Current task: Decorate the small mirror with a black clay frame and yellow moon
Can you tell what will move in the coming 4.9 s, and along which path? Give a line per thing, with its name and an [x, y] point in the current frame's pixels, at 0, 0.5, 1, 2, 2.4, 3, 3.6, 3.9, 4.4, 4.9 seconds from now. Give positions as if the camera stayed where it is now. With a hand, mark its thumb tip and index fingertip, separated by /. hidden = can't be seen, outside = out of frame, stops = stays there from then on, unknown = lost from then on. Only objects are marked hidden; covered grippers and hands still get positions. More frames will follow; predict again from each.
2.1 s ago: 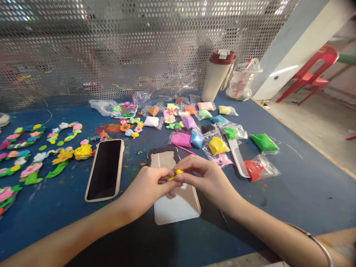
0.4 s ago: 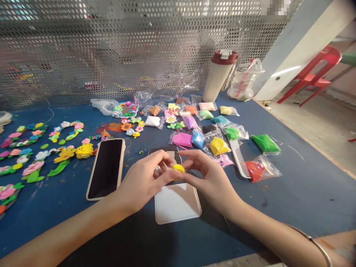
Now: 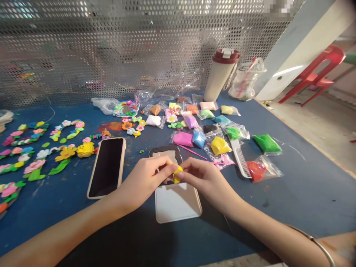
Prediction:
yellow clay crescent moon: [177, 174] [179, 174] [177, 183] [177, 178] [177, 178] [180, 169] [177, 176] [177, 183] [176, 180] [181, 175]
left hand: [178, 163]/[173, 179] [177, 166]/[176, 182] [182, 172]/[174, 188] [181, 183]/[191, 170] [182, 185]/[191, 170] [171, 161]/[174, 174] [183, 176]/[180, 192] [183, 181]/[179, 198] [176, 165]/[168, 190] [181, 175]/[175, 198]
right hand: [175, 172]/[178, 177] [184, 164]/[184, 186] [173, 186]/[178, 196] [180, 183]/[177, 202] [179, 183]/[174, 204] [178, 180]/[175, 190] [180, 175]/[182, 189] [180, 175]/[183, 193] [176, 180]/[180, 196] [181, 171]/[186, 186]

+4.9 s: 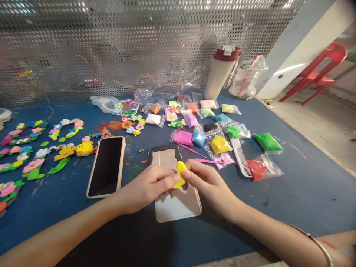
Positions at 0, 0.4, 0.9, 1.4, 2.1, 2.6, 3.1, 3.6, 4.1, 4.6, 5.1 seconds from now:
yellow clay crescent moon: [181, 174] [182, 174] [182, 167] [183, 165] [184, 166] [183, 171] [180, 174] [180, 169] [176, 174] [177, 176] [175, 174]
left hand: [181, 174]/[175, 197] [184, 176]/[173, 191] [170, 175]/[180, 162] [172, 175]/[182, 165] [177, 176]/[174, 169] [179, 186]/[173, 174] [178, 182]/[177, 173] [176, 163]/[173, 176] [177, 163]/[169, 179] stops
right hand: [181, 170]/[186, 186] [183, 164]/[186, 179] [186, 163]/[182, 166] [183, 170]/[183, 163] [179, 175]/[182, 168] [177, 180]/[178, 169] [184, 164]/[181, 165] [181, 176]/[184, 166] [177, 186]/[181, 181] [174, 190]/[183, 184] [175, 186]/[181, 179]

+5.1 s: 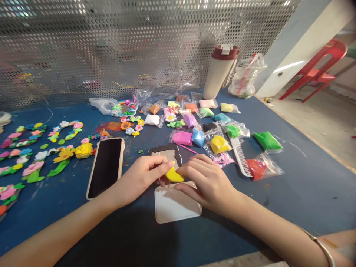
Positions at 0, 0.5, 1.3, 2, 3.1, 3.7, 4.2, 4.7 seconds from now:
yellow clay crescent moon: [174, 175] [173, 175] [172, 173] [172, 173] [176, 168] [175, 167] [177, 171] [179, 169]
left hand: [176, 163]/[168, 181] [176, 162]/[169, 180] [175, 162]/[169, 183] [178, 165]/[169, 185] [179, 168]/[179, 175] [180, 171]/[178, 162] [183, 176]/[182, 185] [181, 173]/[177, 183]
right hand: [174, 188]/[180, 180] [175, 184]/[180, 182] [174, 182]/[181, 183] [173, 184]/[180, 184] [176, 180]/[177, 161] [181, 178]/[182, 160] [182, 167]/[187, 180] [177, 172]/[185, 184]

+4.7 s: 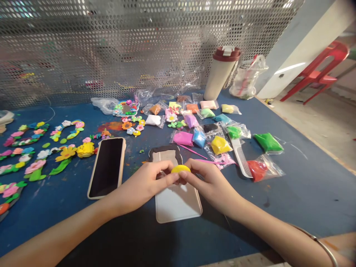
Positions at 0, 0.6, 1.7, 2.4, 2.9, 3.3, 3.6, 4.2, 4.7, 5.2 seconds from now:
yellow clay crescent moon: [180, 169] [176, 171] [179, 167] [181, 168] [184, 170] [184, 169] [183, 170] [182, 166] [187, 188] [186, 195]
left hand: [183, 173]/[179, 183] [172, 155]/[182, 184] [178, 176]/[176, 169] [177, 176]/[179, 168] [180, 176]/[175, 184] [181, 178]/[175, 186] [183, 177]/[178, 184] [182, 172]/[179, 178] [179, 177]/[175, 175] [177, 182]/[172, 183]
right hand: [179, 172]/[186, 184] [182, 170]/[182, 177] [181, 171]/[183, 173] [178, 175]/[183, 183] [181, 174]/[180, 173] [181, 172]/[182, 173] [183, 171]/[181, 169] [183, 166]/[185, 171] [184, 177]/[190, 188] [185, 175]/[190, 195]

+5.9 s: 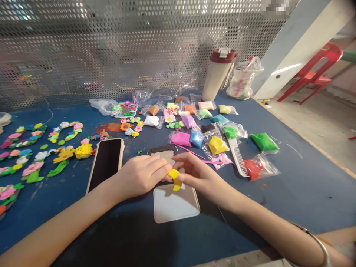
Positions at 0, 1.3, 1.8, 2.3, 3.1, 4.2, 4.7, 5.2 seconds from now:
yellow clay crescent moon: [176, 179] [178, 166] [178, 167] [180, 165] [176, 165] [177, 167] [172, 148] [163, 158]
left hand: [171, 176]/[170, 170] [175, 173]/[173, 169] [174, 173]/[174, 169] [176, 172]/[175, 167] [158, 159]/[157, 163] [141, 144]/[139, 147] [141, 145]/[140, 147] [162, 154]/[164, 154]
right hand: [176, 175]/[172, 164] [181, 161]/[176, 156] [180, 166]/[174, 157] [181, 169]/[175, 158] [178, 170]/[171, 159] [178, 172]/[171, 161] [172, 150]/[168, 143] [166, 161]/[158, 149]

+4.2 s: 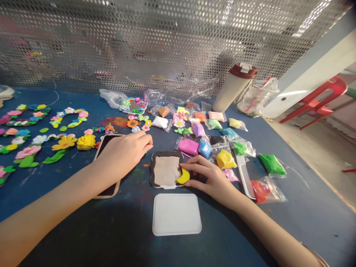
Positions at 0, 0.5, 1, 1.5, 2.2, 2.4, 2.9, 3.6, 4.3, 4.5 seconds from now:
yellow clay crescent moon: [184, 177] [181, 155] [173, 165] [167, 158] [180, 151] [173, 155] [155, 148] [156, 155] stops
left hand: [150, 145]/[147, 148] [150, 146]/[147, 149] [172, 161]/[173, 160] [161, 156]/[167, 154] [174, 154]/[179, 163] [174, 151]/[176, 163] [155, 143]/[155, 148] [158, 149]/[157, 152] stops
right hand: [185, 183]/[179, 169] [181, 157]/[177, 149] [175, 169]/[169, 155] [178, 163]/[178, 150] [187, 157]/[182, 153] [179, 170]/[171, 161] [198, 162]/[194, 152] [195, 163]/[187, 163] [193, 164]/[185, 167] [192, 164]/[184, 167]

